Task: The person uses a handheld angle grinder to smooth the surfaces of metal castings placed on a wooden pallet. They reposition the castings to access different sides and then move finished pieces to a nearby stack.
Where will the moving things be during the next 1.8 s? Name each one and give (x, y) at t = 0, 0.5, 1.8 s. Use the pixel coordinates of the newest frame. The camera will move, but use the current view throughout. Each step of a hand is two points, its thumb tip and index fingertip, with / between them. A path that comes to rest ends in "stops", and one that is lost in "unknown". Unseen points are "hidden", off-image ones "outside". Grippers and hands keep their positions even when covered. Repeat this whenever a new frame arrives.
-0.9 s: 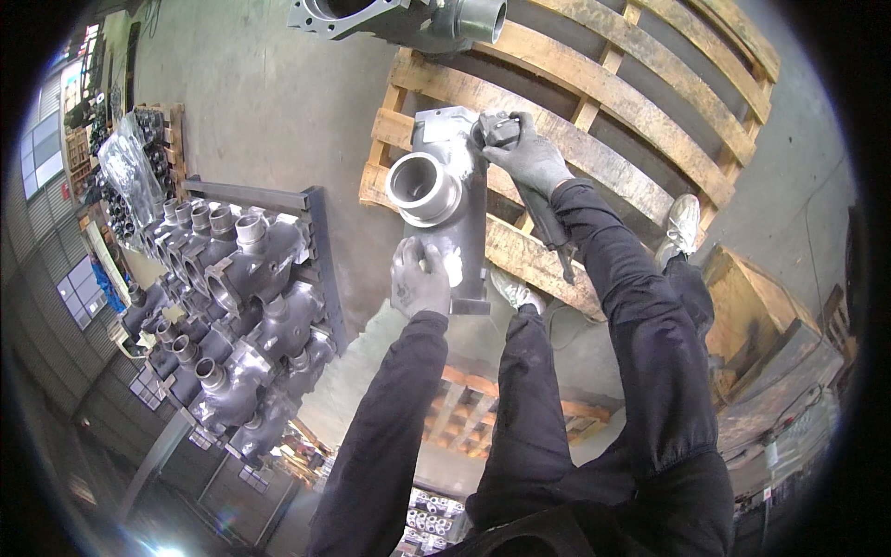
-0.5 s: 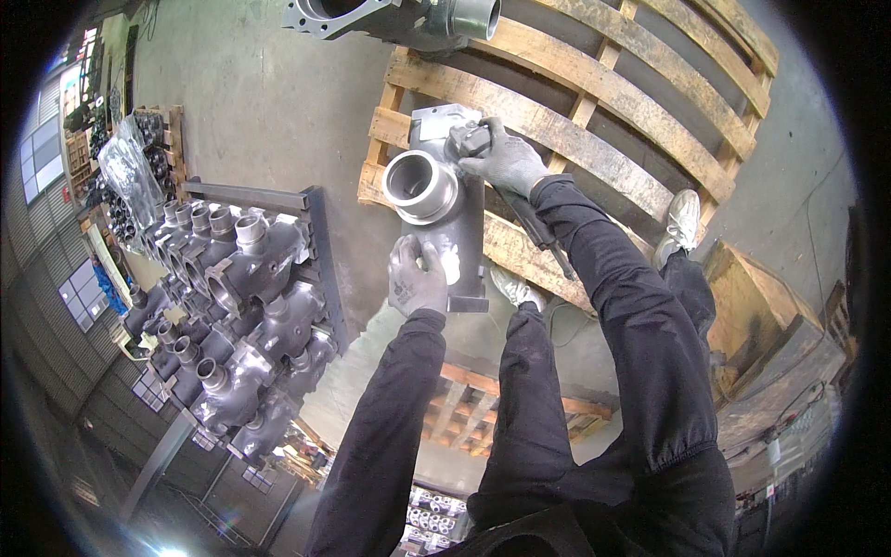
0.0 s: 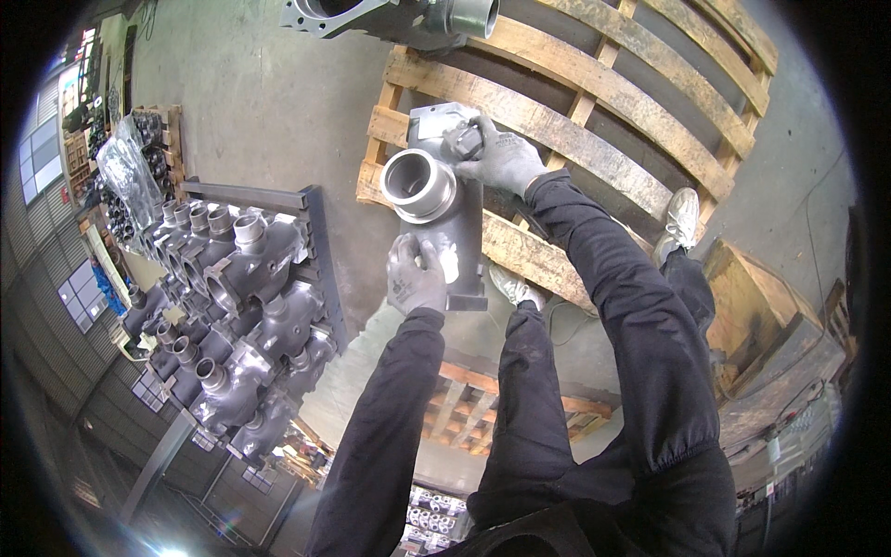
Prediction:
handheld angle grinder: (496, 180) (496, 180) (532, 205)
right hand: (463, 167)/(483, 122) (463, 171)/(484, 126) (504, 185)/(540, 151)

